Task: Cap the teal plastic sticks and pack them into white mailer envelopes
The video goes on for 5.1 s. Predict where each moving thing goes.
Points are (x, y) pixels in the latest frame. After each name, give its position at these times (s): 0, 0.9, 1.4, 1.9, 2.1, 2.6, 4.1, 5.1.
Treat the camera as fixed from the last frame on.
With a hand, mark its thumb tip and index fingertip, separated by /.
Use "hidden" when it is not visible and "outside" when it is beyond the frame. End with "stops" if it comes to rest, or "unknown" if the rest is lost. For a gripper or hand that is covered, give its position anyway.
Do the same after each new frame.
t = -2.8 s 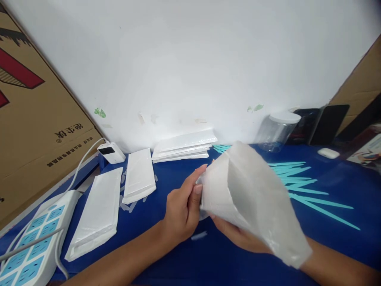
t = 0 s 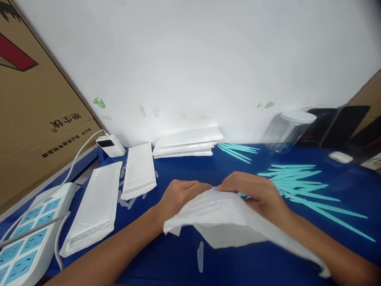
white bubble mailer envelope: (223, 216) (224, 217) (221, 179) (219, 152) (217, 147) (208, 164) (199, 167) (199, 167)
right hand: (225, 197)/(217, 194) (227, 196)/(212, 187) unknown

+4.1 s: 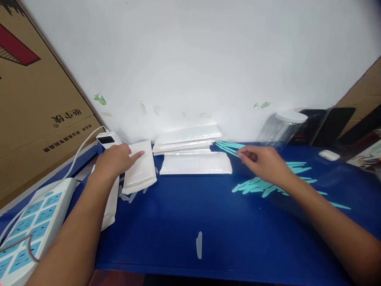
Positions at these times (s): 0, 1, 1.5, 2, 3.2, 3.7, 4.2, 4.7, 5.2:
teal plastic stick: (229, 151) (231, 151) (231, 156) (231, 149) (221, 171) (217, 175) (211, 176) (213, 181) (213, 181)
left hand: (146, 154)/(133, 157) (190, 162)/(188, 169) (193, 165)/(188, 178) (208, 181)/(197, 183) (195, 177)/(192, 180) (198, 177)/(194, 180) (195, 171)/(190, 175) (190, 174)/(184, 178) (194, 177)/(195, 183)
right hand: (240, 156)/(238, 158) (243, 157)/(246, 159) (243, 161)/(246, 166) (247, 153)/(250, 158) (239, 166)/(242, 173) (235, 170)/(238, 176) (226, 173)/(230, 179) (240, 154)/(243, 156) (244, 159)/(248, 164)

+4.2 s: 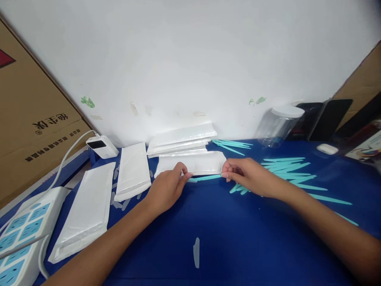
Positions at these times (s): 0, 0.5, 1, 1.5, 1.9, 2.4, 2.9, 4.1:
teal plastic stick: hidden (227, 147) (228, 154) (226, 149) (213, 161) (211, 173) (211, 166) (209, 167)
left hand: (190, 173)/(185, 178) (184, 177)/(178, 182) (189, 180)/(190, 186) (185, 161)/(186, 173) (183, 160)/(190, 162) (184, 161)/(191, 165) (185, 163)/(190, 162) (189, 165)/(193, 167)
right hand: (222, 174)/(226, 179) (237, 153)/(240, 154) (241, 157)/(245, 162) (240, 151)/(245, 156) (230, 160)/(237, 167) (228, 162)/(233, 166) (230, 157)/(234, 162) (228, 156)/(233, 160)

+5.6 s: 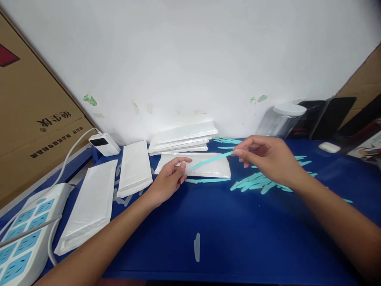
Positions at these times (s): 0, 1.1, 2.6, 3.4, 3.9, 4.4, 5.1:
teal plastic stick: (211, 160) (209, 168) (208, 185) stops
teal plastic stick: hidden (234, 146) (234, 146) (234, 146) (233, 147) (227, 147) (222, 155)
clear plastic cap: (183, 168) (190, 175) (186, 186) hidden hidden hidden hidden
clear plastic cap: hidden hidden hidden (205, 182) (199, 176) (194, 174) (191, 170)
left hand: (189, 161)/(193, 163) (195, 167)/(198, 165) (202, 168)/(217, 180) (206, 176)/(202, 195) (203, 175)/(205, 186) (198, 171)/(196, 181) (195, 166)/(192, 181)
right hand: (233, 152)/(236, 154) (223, 162)/(228, 165) (196, 203)/(203, 205) (213, 182)/(213, 183) (245, 149)/(243, 148) (239, 150)/(243, 153) (233, 153)/(236, 153)

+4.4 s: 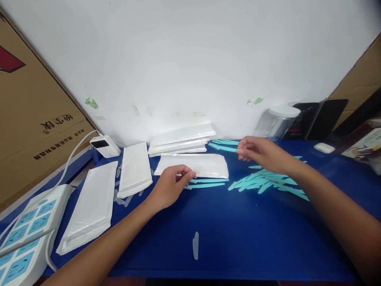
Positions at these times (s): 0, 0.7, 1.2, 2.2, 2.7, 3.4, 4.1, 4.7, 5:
teal plastic stick: (224, 148) (219, 156) (215, 163) (204, 180) stops
clear plastic cap: (196, 245) (196, 245) (196, 245) (196, 245) (197, 241) (204, 185) (198, 180) (188, 171) (189, 171)
clear plastic cap: (192, 174) (190, 171) (194, 175) (186, 187) hidden hidden hidden hidden hidden
left hand: (197, 171)/(194, 181) (193, 167)/(190, 182) (196, 171)/(195, 183) (178, 153)/(179, 165) (185, 159)/(184, 170) (204, 184)/(198, 196) (201, 181)/(191, 192) (191, 170)/(187, 180) (191, 171)/(187, 180)
right hand: (236, 151)/(240, 154) (229, 153)/(233, 154) (223, 162)/(228, 161) (212, 176)/(212, 178) (194, 258)/(196, 252) (209, 177)/(213, 178) (238, 152)/(236, 150) (238, 155)/(241, 157) (241, 149)/(243, 152)

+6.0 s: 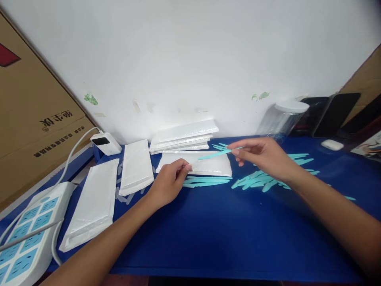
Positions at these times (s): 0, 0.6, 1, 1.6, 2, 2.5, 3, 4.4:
teal plastic stick: (220, 153) (214, 165) (211, 175) (207, 187) stops
teal plastic stick: hidden hidden hidden (233, 149) (233, 149) (233, 149) (232, 150) (221, 150)
clear plastic cap: hidden hidden hidden hidden hidden (209, 175) (191, 165) (193, 168)
left hand: (191, 166)/(188, 176) (195, 170)/(193, 180) (179, 152)/(177, 163) (170, 156)/(185, 169) (195, 165)/(203, 183) (210, 173)/(210, 190) (195, 161)/(197, 168) (199, 166)/(198, 169)
right hand: (231, 152)/(228, 151) (224, 161)/(220, 159) (215, 173)/(212, 172) (190, 217)/(181, 197) (203, 197)/(195, 197) (213, 171)/(208, 165) (242, 150)/(244, 152) (231, 152)/(232, 153)

